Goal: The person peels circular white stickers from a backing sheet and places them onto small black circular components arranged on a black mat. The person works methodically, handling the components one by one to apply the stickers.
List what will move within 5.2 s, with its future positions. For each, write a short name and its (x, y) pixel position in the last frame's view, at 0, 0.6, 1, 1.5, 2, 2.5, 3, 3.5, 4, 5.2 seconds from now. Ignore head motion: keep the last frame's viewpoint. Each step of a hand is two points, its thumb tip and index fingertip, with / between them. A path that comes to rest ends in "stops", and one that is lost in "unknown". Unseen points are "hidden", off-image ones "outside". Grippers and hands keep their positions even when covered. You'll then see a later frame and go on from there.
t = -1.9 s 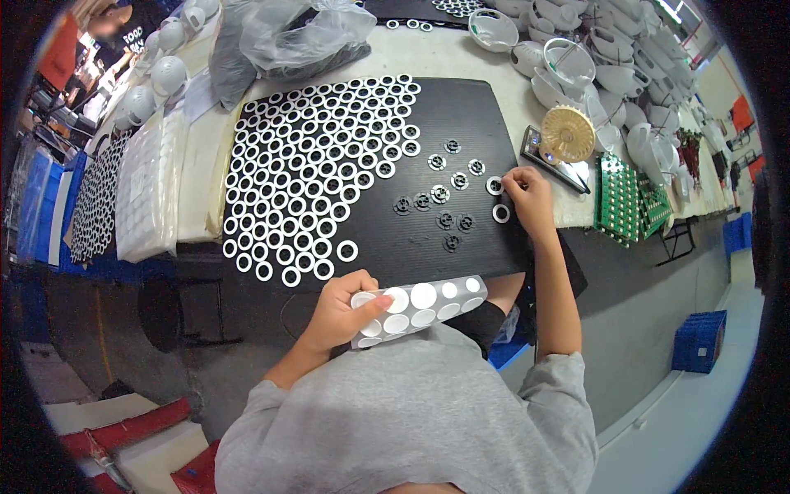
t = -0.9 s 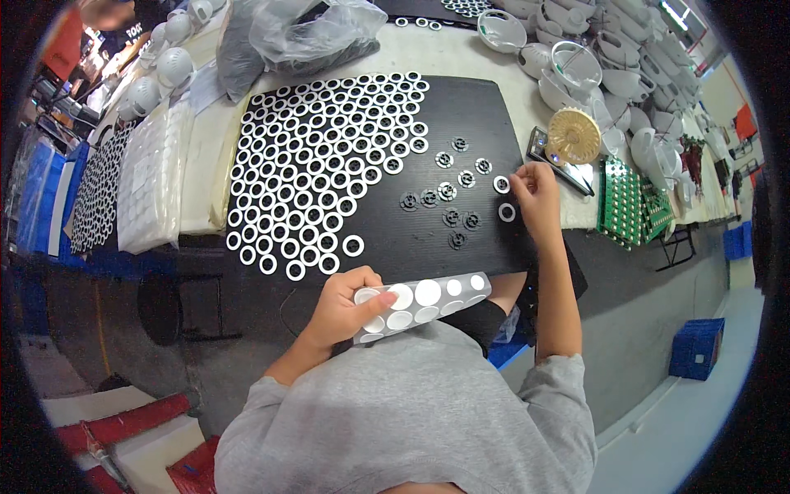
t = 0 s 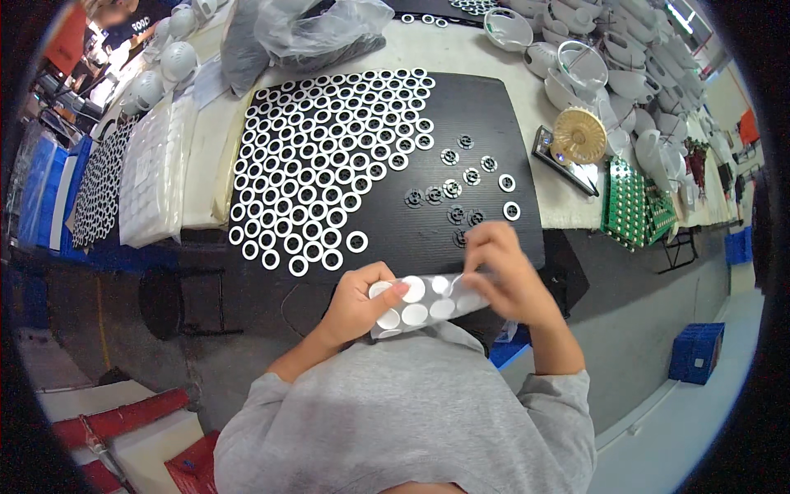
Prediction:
translucent sticker backing sheet: (428, 304) (428, 305) (429, 306) (432, 309) (414, 316) (412, 318) (423, 316) (414, 316) (427, 332) (417, 314)
white ring sticker: (457, 283) (475, 219) stops
white ring sticker: hidden hidden hidden hidden hidden hidden hidden hidden (432, 325) (467, 229)
left hand: (406, 287)/(396, 296) (406, 293)/(394, 299) (408, 294)/(398, 301) (414, 300)/(406, 304) (416, 295)/(408, 299) (416, 291)/(408, 298) (417, 287)/(414, 294) (415, 283)/(412, 291) (422, 318)/(416, 317) (417, 307)/(403, 315)
right hand: (465, 281)/(472, 270) (488, 217)/(494, 213) (491, 217)/(499, 211) (478, 228)/(481, 211) (427, 300)/(425, 286) (423, 303)/(425, 293) (424, 301)/(425, 289) (428, 299)/(427, 288) (444, 320)/(446, 310) (478, 223)/(483, 221)

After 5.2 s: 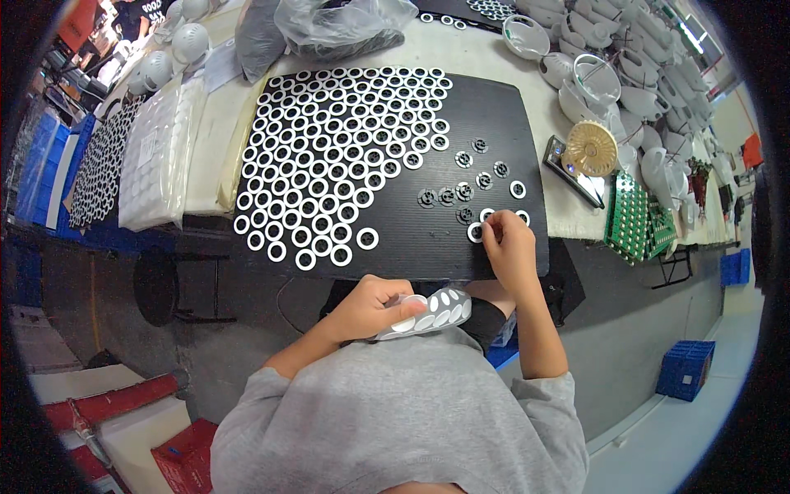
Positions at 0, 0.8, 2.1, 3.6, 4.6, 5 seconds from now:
translucent sticker backing sheet: (423, 314) (413, 320) (441, 310) (423, 297) (428, 317) (439, 322)
white ring sticker: hidden hidden (445, 262) (463, 215) stops
left hand: (424, 307)/(409, 314) (424, 291)/(411, 302) (423, 310)/(425, 303) (407, 287)/(409, 288) (425, 305)/(422, 289) (425, 299)/(419, 292)
right hand: (487, 227)/(492, 225) (427, 299)/(427, 284) (457, 255)/(461, 249) (434, 298)/(439, 259) (431, 307)/(424, 294) (437, 292)/(430, 291)

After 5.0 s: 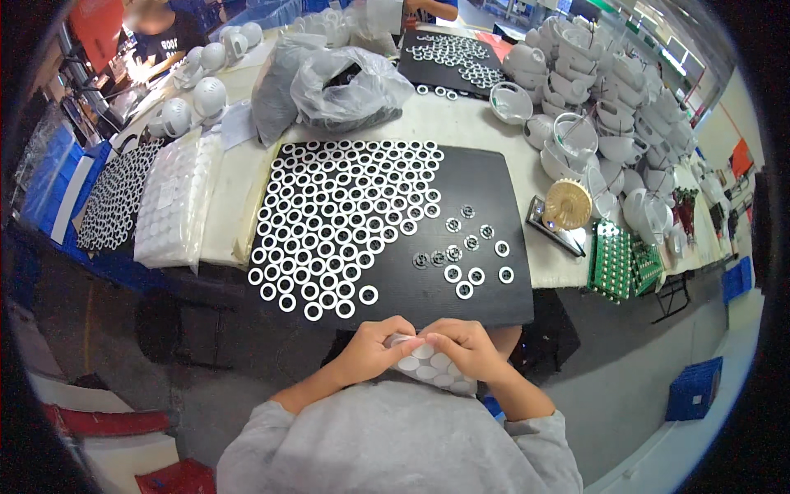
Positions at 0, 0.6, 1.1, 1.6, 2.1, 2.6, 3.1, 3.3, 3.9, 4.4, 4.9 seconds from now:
translucent sticker backing sheet: (432, 366) (435, 351) (434, 346) (431, 345) (431, 346) (431, 347) (415, 342) (418, 338) (421, 345) (443, 343) (442, 343)
white ring sticker: hidden (424, 325) (422, 319) (481, 248) (485, 228) stops
white ring sticker: hidden hidden hidden hidden hidden hidden (399, 314) (408, 308) (413, 327) (459, 252) (456, 249)
left hand: (419, 346)/(414, 340) (415, 346)/(411, 339) (411, 351)/(406, 343) (403, 348)/(399, 338) (399, 346)/(400, 336) (405, 344)/(410, 331) (400, 327)/(396, 292) (399, 331)/(393, 289) (408, 344)/(415, 313) (404, 341)/(406, 308) (402, 340)/(404, 308)
right hand: (430, 340)/(423, 339) (436, 326)/(441, 320) (443, 316)/(444, 315) (500, 252)/(501, 253) (500, 226)/(506, 229) (498, 229)/(505, 230) (419, 334)/(408, 318) (422, 327)/(412, 310) (427, 329)/(429, 323) (467, 248)/(472, 246) (464, 242)/(471, 241)

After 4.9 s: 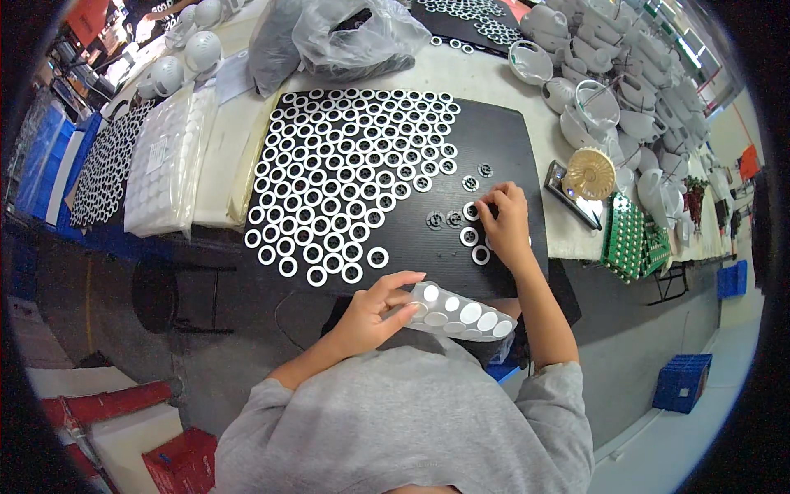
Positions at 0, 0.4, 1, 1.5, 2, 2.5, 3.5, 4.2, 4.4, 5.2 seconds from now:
translucent sticker backing sheet: (456, 314) (456, 313) (435, 290) (428, 328) (447, 317) (446, 312) (447, 317) (434, 311) (435, 324) (444, 319)
white ring sticker: hidden hidden hidden hidden (457, 290) (494, 206) (492, 198) stops
left hand: (413, 310)/(416, 274) (410, 308)/(411, 271) (392, 289)/(381, 252) (420, 327)/(432, 304) (423, 317)/(431, 308) (417, 313)/(424, 301) (417, 319)/(426, 310) (409, 303)/(416, 293) (414, 303)/(421, 294) (415, 323)/(423, 313)
right hand: (479, 205)/(486, 203) (484, 203)/(489, 200) (462, 300)/(469, 270) (442, 329)/(443, 316) (468, 283)/(469, 280) (500, 199)/(501, 197) (499, 190)/(505, 190) (473, 317)/(476, 284) (468, 316)/(467, 289) (467, 297)/(467, 296)

